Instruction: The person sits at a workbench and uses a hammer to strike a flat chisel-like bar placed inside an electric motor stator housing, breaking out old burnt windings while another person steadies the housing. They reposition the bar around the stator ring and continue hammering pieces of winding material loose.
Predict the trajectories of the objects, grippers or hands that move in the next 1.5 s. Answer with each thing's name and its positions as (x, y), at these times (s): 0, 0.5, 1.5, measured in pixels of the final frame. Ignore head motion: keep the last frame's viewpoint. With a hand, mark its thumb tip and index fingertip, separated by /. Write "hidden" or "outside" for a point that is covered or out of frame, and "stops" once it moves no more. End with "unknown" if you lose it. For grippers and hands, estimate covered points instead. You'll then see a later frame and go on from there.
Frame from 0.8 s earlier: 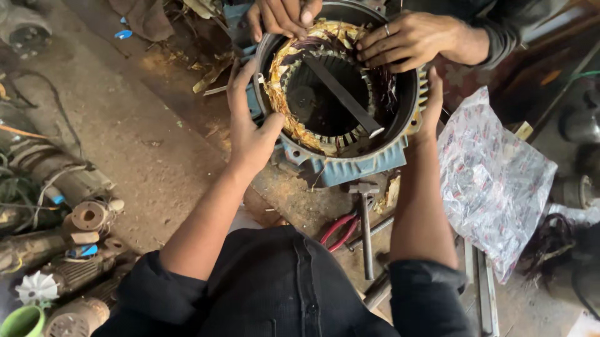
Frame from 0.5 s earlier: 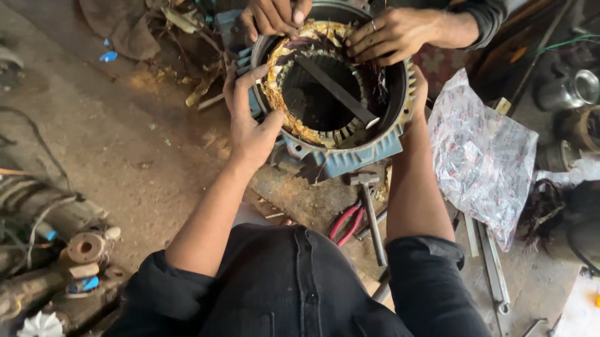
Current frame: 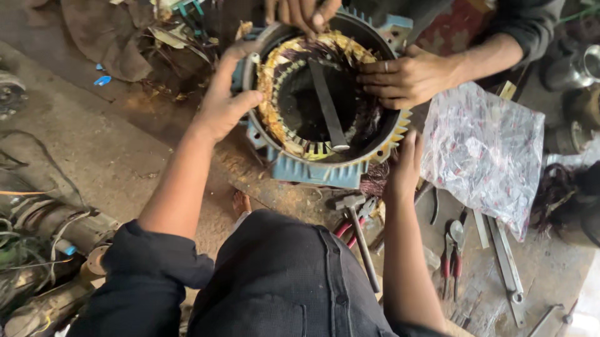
left hand: (259, 95)/(257, 47) (238, 99)/(222, 75) (261, 165)/(252, 144)
right hand: (411, 141)/(401, 135) (351, 233)/(364, 224) (369, 231)/(375, 215)

